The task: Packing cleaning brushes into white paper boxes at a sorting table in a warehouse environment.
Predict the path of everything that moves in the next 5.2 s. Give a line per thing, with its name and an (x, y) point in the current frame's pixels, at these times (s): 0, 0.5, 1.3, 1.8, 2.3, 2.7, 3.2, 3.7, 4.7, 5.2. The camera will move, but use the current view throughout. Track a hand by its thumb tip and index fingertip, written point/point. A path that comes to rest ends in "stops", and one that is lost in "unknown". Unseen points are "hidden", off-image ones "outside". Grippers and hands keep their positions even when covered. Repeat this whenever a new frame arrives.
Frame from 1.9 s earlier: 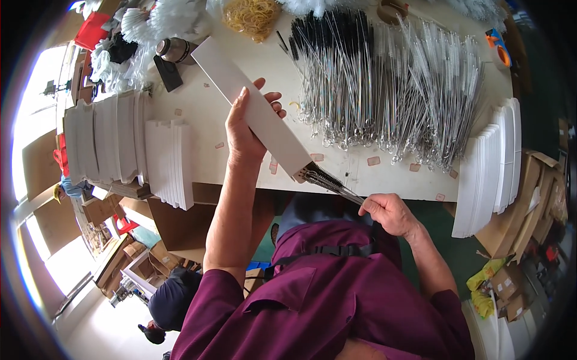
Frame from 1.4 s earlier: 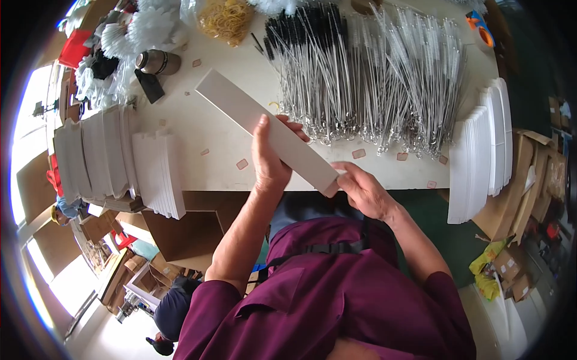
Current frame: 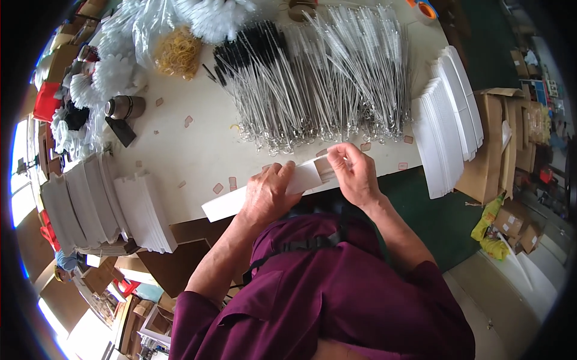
long white paper box: (263, 190) (260, 196) (319, 197) (319, 195) (312, 194) (301, 200) (308, 202) (310, 204) (270, 223) (148, 214)
left hand: (297, 189)/(291, 164) (295, 190)/(283, 166) (333, 198)/(323, 161) (333, 196)/(317, 166) (332, 194)/(313, 166) (323, 200)/(302, 175) (327, 201)/(307, 184) (323, 206)/(306, 186) (282, 217)/(275, 212) (156, 205)/(154, 204)
right hand: (332, 153)/(332, 153) (333, 165)/(330, 144) (350, 177)/(338, 167) (346, 173)/(331, 168) (332, 167)/(323, 157) (320, 184)/(317, 177) (319, 185)/(321, 186) (321, 184)/(324, 190) (316, 181)/(311, 170) (328, 182)/(327, 182)

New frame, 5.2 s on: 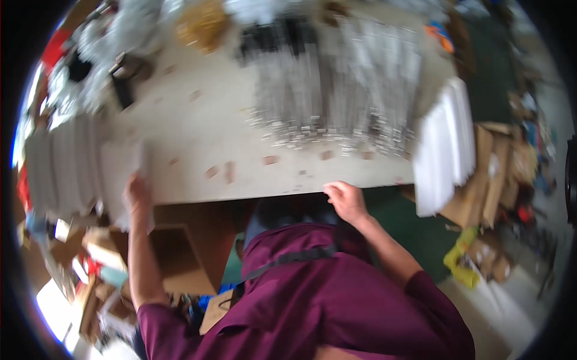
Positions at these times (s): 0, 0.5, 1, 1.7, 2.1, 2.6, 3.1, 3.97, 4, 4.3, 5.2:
long white paper box: (142, 175) (163, 172) stops
long white paper box: hidden hidden hidden (399, 154) (341, 164) (320, 173) (303, 176) (305, 188) (302, 188) (314, 186) (324, 198)
left hand: (152, 168)/(149, 166) (226, 176)/(225, 162) (273, 179)/(274, 166) (354, 192)/(373, 161) (341, 183)/(358, 155) (330, 190)/(343, 159) (320, 189)/(332, 160) (328, 201)/(336, 178) (328, 201)/(335, 178) (319, 201)/(322, 176) (315, 207)/(312, 193)
right hand: (336, 187)/(335, 187) (417, 189)/(427, 183) (423, 192)/(437, 180) (406, 194)/(421, 169) (374, 188)/(379, 169) (378, 174)/(383, 163) (355, 184)/(360, 176) (341, 203)/(349, 177) (341, 202)/(348, 177) (346, 203)/(354, 181) (341, 206)/(344, 195)

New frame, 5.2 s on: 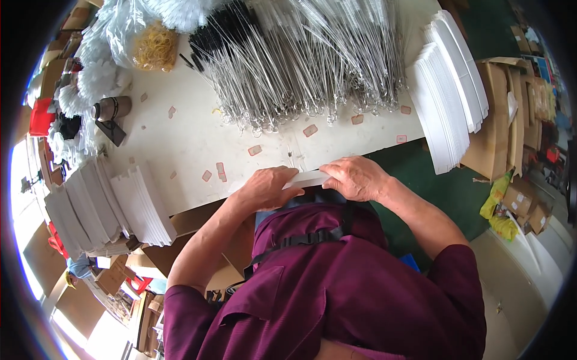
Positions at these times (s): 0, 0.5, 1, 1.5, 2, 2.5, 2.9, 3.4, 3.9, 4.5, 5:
long white paper box: (305, 180) (317, 199) (322, 194) (309, 183) (318, 186) (314, 190) (281, 172) (216, 172) stops
left hand: (300, 192)/(296, 178) (311, 202)/(300, 206) (306, 199)/(288, 206) (290, 193)/(273, 200) (272, 199)/(266, 203) (275, 205)/(267, 193) (267, 197)/(259, 182) (219, 186)/(204, 166) (236, 168)/(229, 151) (262, 168)/(261, 153) (340, 127)/(337, 121)
right hand: (327, 183)/(328, 170) (312, 180)/(327, 189) (328, 167)/(343, 176) (360, 141)/(372, 148) (332, 161)/(346, 169) (327, 164)/(344, 172) (316, 143)/(326, 146) (328, 126)/(339, 127) (338, 125)/(346, 128) (404, 94)/(404, 93) (401, 95)/(408, 96)

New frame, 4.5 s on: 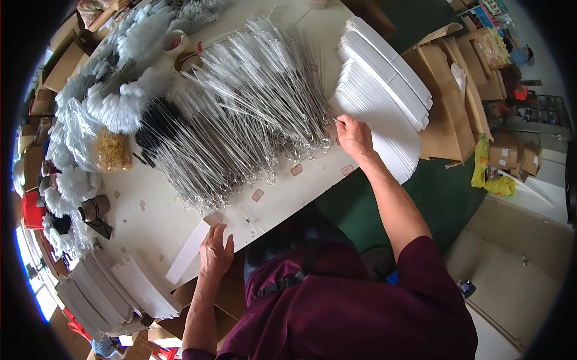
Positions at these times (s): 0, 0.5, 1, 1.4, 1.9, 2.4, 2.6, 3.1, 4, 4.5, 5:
bunch of white-bristled wire brushes: hidden (322, 97) (309, 86) (304, 80) (297, 148) (275, 238) (257, 252) (299, 195) (230, 187) (258, 141) (202, 221)
bunch of black-bristled wire brushes: hidden hidden hidden hidden hidden hidden hidden hidden (162, 196) (150, 257) (203, 241)
left hand: (230, 238)/(224, 225) (279, 185)/(276, 180) (311, 133)/(312, 139) (303, 141)/(308, 134) (272, 211)/(284, 200) (242, 271)/(260, 259) (223, 260)/(237, 251) (231, 210)/(225, 207) (167, 234)/(168, 232) (120, 285)/(123, 285) (168, 248)/(169, 252)
right hand: (338, 123)/(339, 122) (328, 131)/(336, 129) (314, 145)/(316, 141) (309, 102)/(316, 96) (315, 98)/(318, 94) (270, 207)/(267, 197) (272, 258)/(279, 258) (293, 196)/(294, 204) (210, 160)/(209, 171) (249, 137)/(253, 150) (201, 225)/(212, 237)

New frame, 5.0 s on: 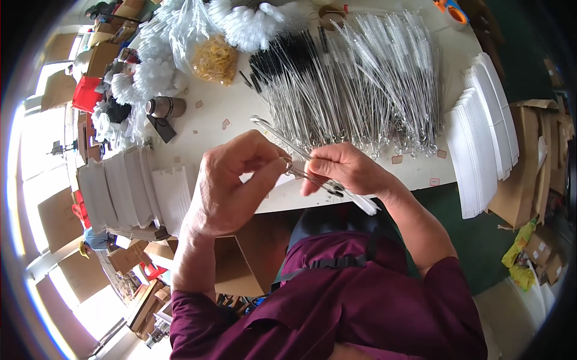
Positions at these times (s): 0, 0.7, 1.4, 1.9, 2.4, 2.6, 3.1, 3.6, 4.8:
long white paper box: (257, 180) (257, 180) (257, 180) (257, 180) (257, 180) (256, 185) (258, 183) (267, 192) (285, 210)
bunch of white-bristled wire brushes: (311, 160) (346, 179) (359, 187) (365, 181) (365, 163) (367, 166) (365, 173) (368, 190) (361, 193)
bunch of black-bristled wire brushes: (311, 178) (315, 174) (354, 170) (357, 153) (352, 148) (354, 151) (352, 159) (345, 184) hidden
left hand: (279, 168)/(275, 172) (261, 146)/(265, 155) (354, 248)/(352, 242) (366, 252)/(369, 241) (293, 187)/(281, 168) (269, 197)/(252, 172) (255, 197)/(246, 180) (260, 203)/(259, 181) (329, 210)/(329, 185)
right hand: (310, 163)/(310, 180) (342, 170)/(339, 184) (361, 148)/(345, 151) (360, 150)/(348, 152) (369, 162)/(364, 168) (370, 166)/(369, 169) (368, 174)/(367, 178) (371, 189)/(375, 191) (345, 187)/(349, 183)

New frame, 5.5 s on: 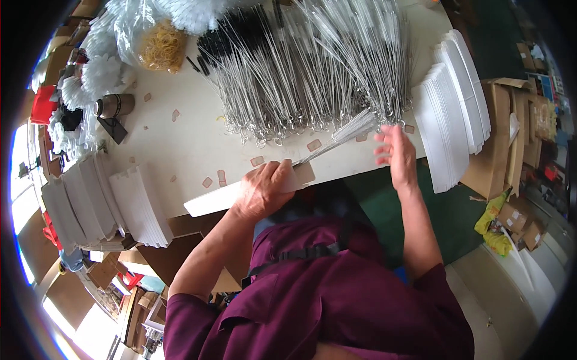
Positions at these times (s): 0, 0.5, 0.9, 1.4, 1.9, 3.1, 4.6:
long white paper box: (245, 193) (252, 193) (251, 195) (249, 197) (247, 197) (250, 210) (299, 181)
bunch of white-bristled wire brushes: (325, 149) (313, 169) (310, 164) (309, 168) (306, 171) hidden hidden
left hand: (290, 184)/(289, 162) (296, 187)/(295, 159) (293, 183)/(289, 156) (293, 184)/(287, 157) (293, 189)/(288, 159) (301, 193)/(293, 167) (310, 192)/(295, 173)
right hand: (390, 127)/(377, 131) (320, 144)/(314, 142) (321, 147)/(316, 143) (320, 152)/(316, 155) (315, 160)/(313, 164) (298, 184)/(302, 155) (310, 182)/(308, 178)

